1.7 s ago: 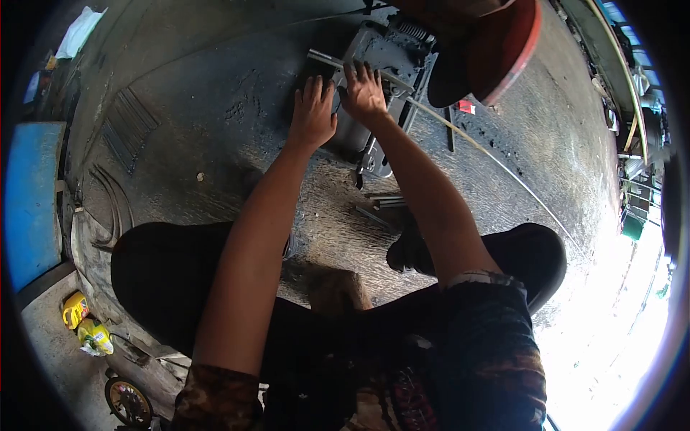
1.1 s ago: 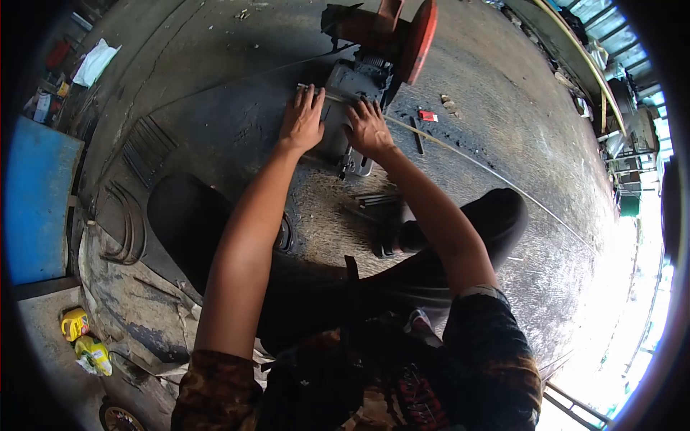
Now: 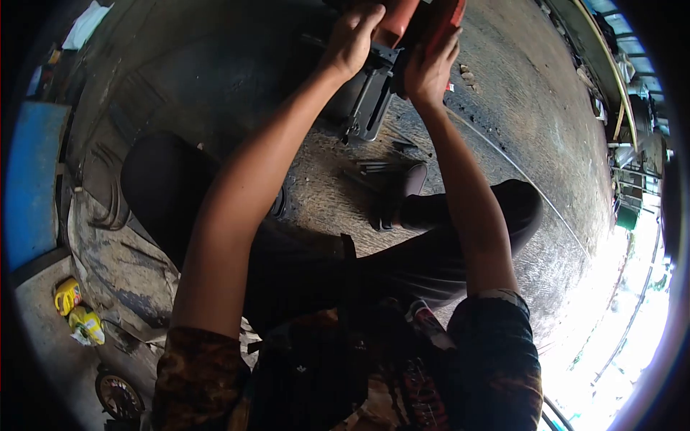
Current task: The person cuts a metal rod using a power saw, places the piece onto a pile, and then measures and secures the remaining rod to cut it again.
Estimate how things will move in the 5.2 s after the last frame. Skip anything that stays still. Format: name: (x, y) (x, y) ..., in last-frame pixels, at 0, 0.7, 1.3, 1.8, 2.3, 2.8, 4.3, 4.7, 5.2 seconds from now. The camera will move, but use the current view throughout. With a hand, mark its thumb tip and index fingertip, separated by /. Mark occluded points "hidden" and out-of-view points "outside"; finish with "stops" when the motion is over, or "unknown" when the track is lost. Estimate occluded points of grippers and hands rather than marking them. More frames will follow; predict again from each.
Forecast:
red chop saw head: (420, 24) (406, 37) (412, 38) (426, 18) outside outside (439, 20) stops
long thin metal rod: (485, 138) (485, 138) (485, 138) (485, 138) (485, 138) (485, 138) (466, 126) stops
left hand: (385, 16)/(386, 11) (373, 40)/(375, 49) (377, 49)/(376, 53) outside outside outside (391, 99)/(397, 84) stops

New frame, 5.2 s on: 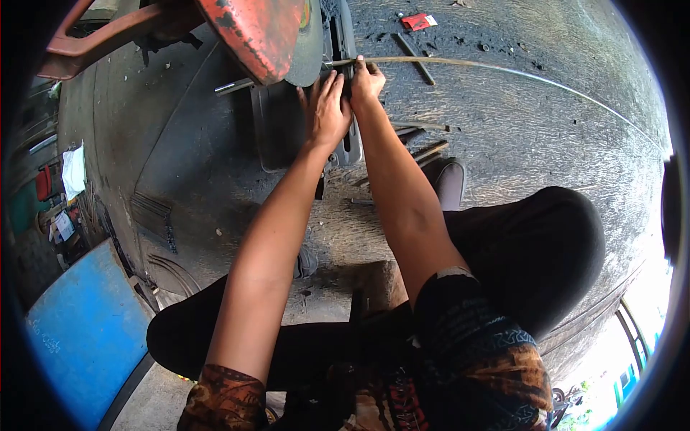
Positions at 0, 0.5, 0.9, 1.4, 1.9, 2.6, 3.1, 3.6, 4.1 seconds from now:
short metal rod piece: (241, 86) (241, 86) (233, 100) (255, 80) (210, 139) (249, 161) stops
metal vise screw with handle: (320, 185) (320, 185) (320, 185) (320, 185) (320, 185) (312, 181) (329, 172) (319, 183) (324, 176)
left hand: (345, 98)/(340, 74) (308, 122)/(299, 97) (255, 135)/(236, 115) (249, 140)/(231, 126) (225, 170)/(208, 158) (252, 198)/(229, 177) (274, 191)/(267, 166) (301, 185)/(301, 181) (298, 179)/(289, 165)
right hand: (358, 55)/(356, 61) (351, 93)/(352, 90) (250, 109)/(248, 97) (258, 83)/(258, 73) (195, 139)/(199, 128) (298, 205)/(297, 197) (316, 179)/(337, 164) (310, 197)/(324, 176) (331, 169)/(331, 177)

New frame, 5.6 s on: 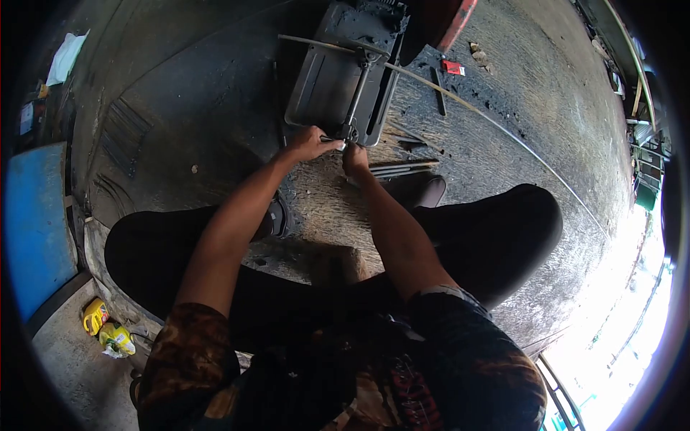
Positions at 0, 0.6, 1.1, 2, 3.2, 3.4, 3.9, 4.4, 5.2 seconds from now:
red chop saw head: (444, 19) (444, 19) (444, 19) (444, 19) outside outside outside outside (426, 6)
left hand: (343, 146)/(323, 147) (345, 146)/(322, 143) (343, 149)/(327, 150) (341, 158)/(330, 126) unknown
right hand: (347, 146)/(346, 145) (344, 146)/(341, 151) (341, 140)/(335, 138) (361, 150)/(371, 152) outside outside outside outside outside

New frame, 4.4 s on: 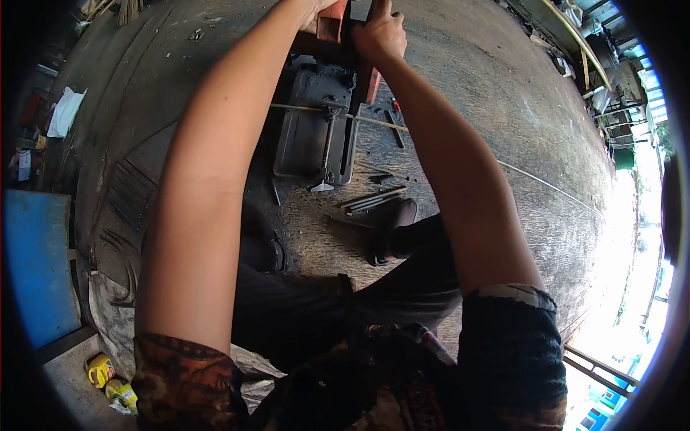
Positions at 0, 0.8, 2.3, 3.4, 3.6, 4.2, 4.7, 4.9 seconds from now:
red chop saw head: (351, 41) (365, 62) (353, 98) stops
left hand: outside/(344, 11) (348, 20)/(330, 18) (331, 114)/(327, 118) (331, 118)/(327, 126) stops
right hand: (359, 18)/outside (352, 26)/(386, 3) (343, 61)/(378, 37) (343, 58)/(373, 44) (343, 59)/(372, 44) (345, 61)/(373, 43) stops

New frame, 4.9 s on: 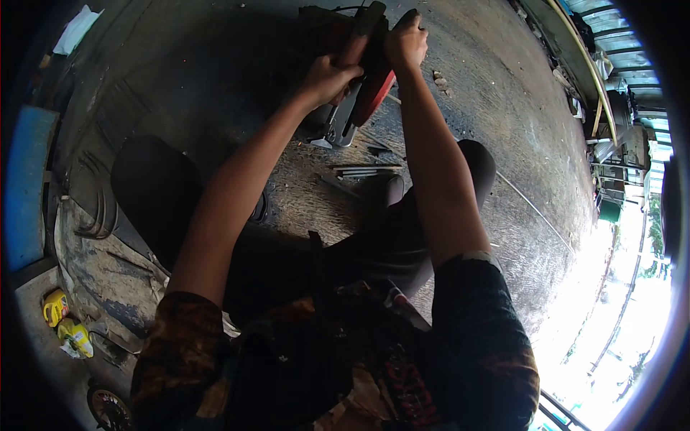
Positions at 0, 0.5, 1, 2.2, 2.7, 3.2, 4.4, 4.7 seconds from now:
left hand: (362, 71)/(353, 74) (370, 55)/(361, 66) (365, 63)/(356, 73) (360, 73)/(350, 80) stops
right hand: (392, 22)/(422, 14) (401, 15)/(414, 13) (397, 15)/(411, 12) (391, 16)/(415, 11) (397, 15)/(421, 16) (392, 16)/(412, 14) (403, 15)/(408, 18) (399, 16)/(407, 17)

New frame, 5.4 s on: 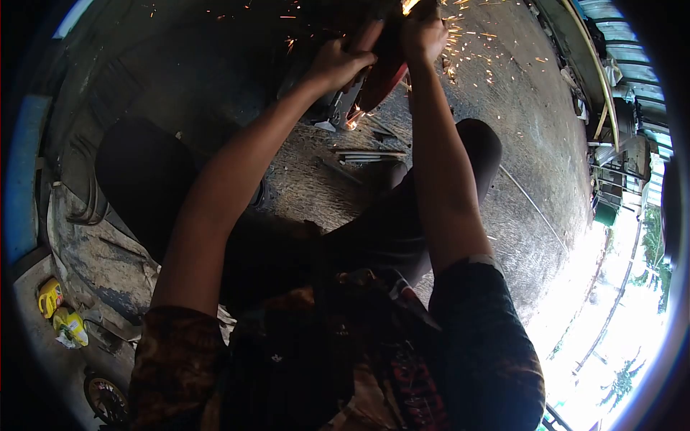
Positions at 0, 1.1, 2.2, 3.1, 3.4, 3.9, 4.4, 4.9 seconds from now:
red chop saw head: (385, 59) (385, 61) (375, 68) (401, 39) (418, 16) (422, 6) outside (427, 16)
left hand: (373, 59)/(361, 58) (371, 59)/(361, 57) (361, 80)/(352, 75) outside outside outside (380, 17)/outside (297, 112)/(302, 92)
right hand: (419, 3)/outside (420, 3)/outside (405, 29)/(431, 8) outside outside outside outside (327, 129)/(320, 133)

